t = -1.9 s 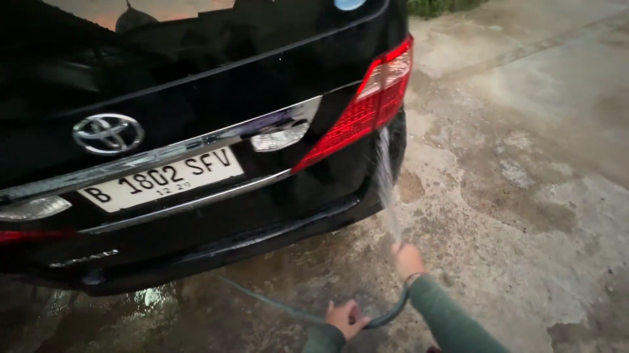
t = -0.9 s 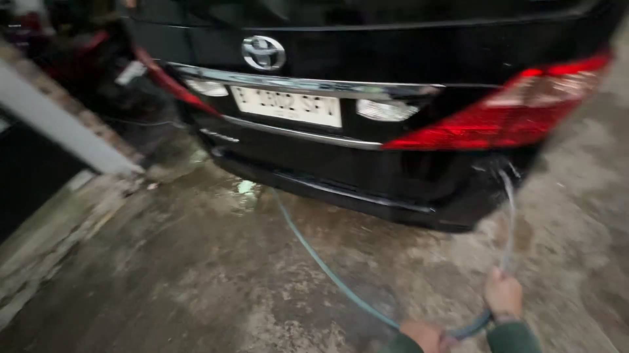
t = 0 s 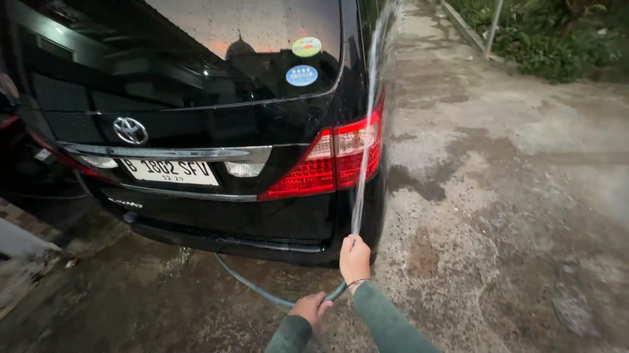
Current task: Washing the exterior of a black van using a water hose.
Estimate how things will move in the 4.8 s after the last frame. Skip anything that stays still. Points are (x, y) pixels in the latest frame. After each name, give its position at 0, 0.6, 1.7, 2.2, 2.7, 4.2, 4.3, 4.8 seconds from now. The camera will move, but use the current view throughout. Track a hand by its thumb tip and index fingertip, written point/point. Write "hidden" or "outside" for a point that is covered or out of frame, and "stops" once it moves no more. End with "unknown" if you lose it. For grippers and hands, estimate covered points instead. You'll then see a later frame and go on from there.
teal garden hose: (330, 297) (334, 284) (377, 300) (385, 297) (383, 298) (368, 261) (367, 256) (369, 243)
left hand: (334, 303)/(327, 301) (335, 288)/(328, 286) (381, 306)/(368, 309) (392, 302)/(379, 308) (388, 305)/(378, 305) (374, 264)/(362, 272) (374, 259)/(362, 267) (373, 245)/(365, 249)
right hand: (349, 236)/(348, 238) (344, 222)/(343, 228) (386, 236)/(387, 243) (394, 229)/(393, 238) (388, 231)/(387, 238) (371, 195)/(371, 205) (372, 191)/(372, 201) (369, 180)/(369, 189)

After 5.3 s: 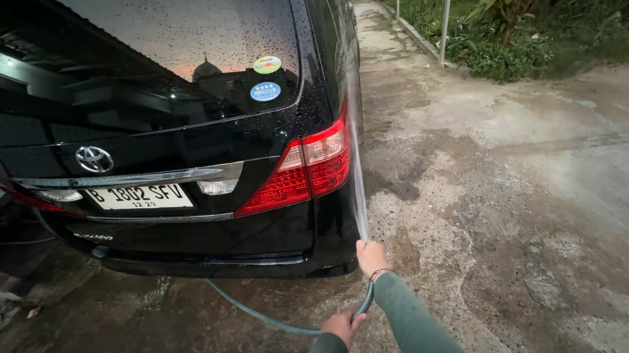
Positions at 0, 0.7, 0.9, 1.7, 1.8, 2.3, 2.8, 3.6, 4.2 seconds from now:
teal garden hose: (361, 310) (341, 350) outside outside outside (323, 336) (309, 305) (328, 297) (320, 350)
left hand: (366, 315)/(356, 318) outside outside outside outside (330, 341)/(317, 346) (316, 307)/(310, 314) (336, 300)/(328, 305) (329, 350)/outside
right hand: (360, 240)/(363, 248) (348, 279)/(352, 289) (347, 292)/(353, 300) (349, 299)/(354, 307) (348, 297)/(353, 305) (332, 262)/(333, 270) (307, 235)/(309, 241) (315, 227)/(318, 232) (295, 266)/(298, 272)

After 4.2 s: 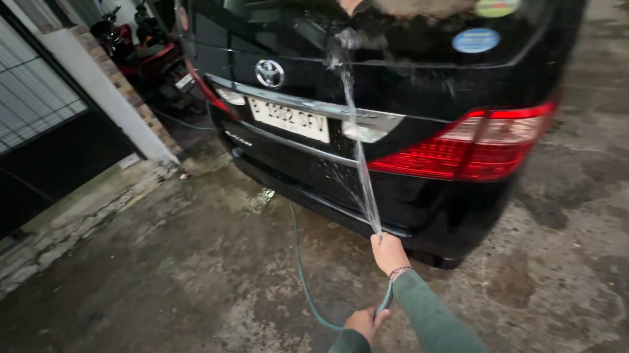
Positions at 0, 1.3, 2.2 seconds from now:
teal garden hose: (380, 308) (199, 280) (196, 172)
left hand: (389, 312)/(379, 319) (203, 292)/(200, 292) (194, 182)/(195, 179)
right hand: (375, 233)/(376, 240) (212, 222)/(215, 229) (217, 140)/(214, 145)

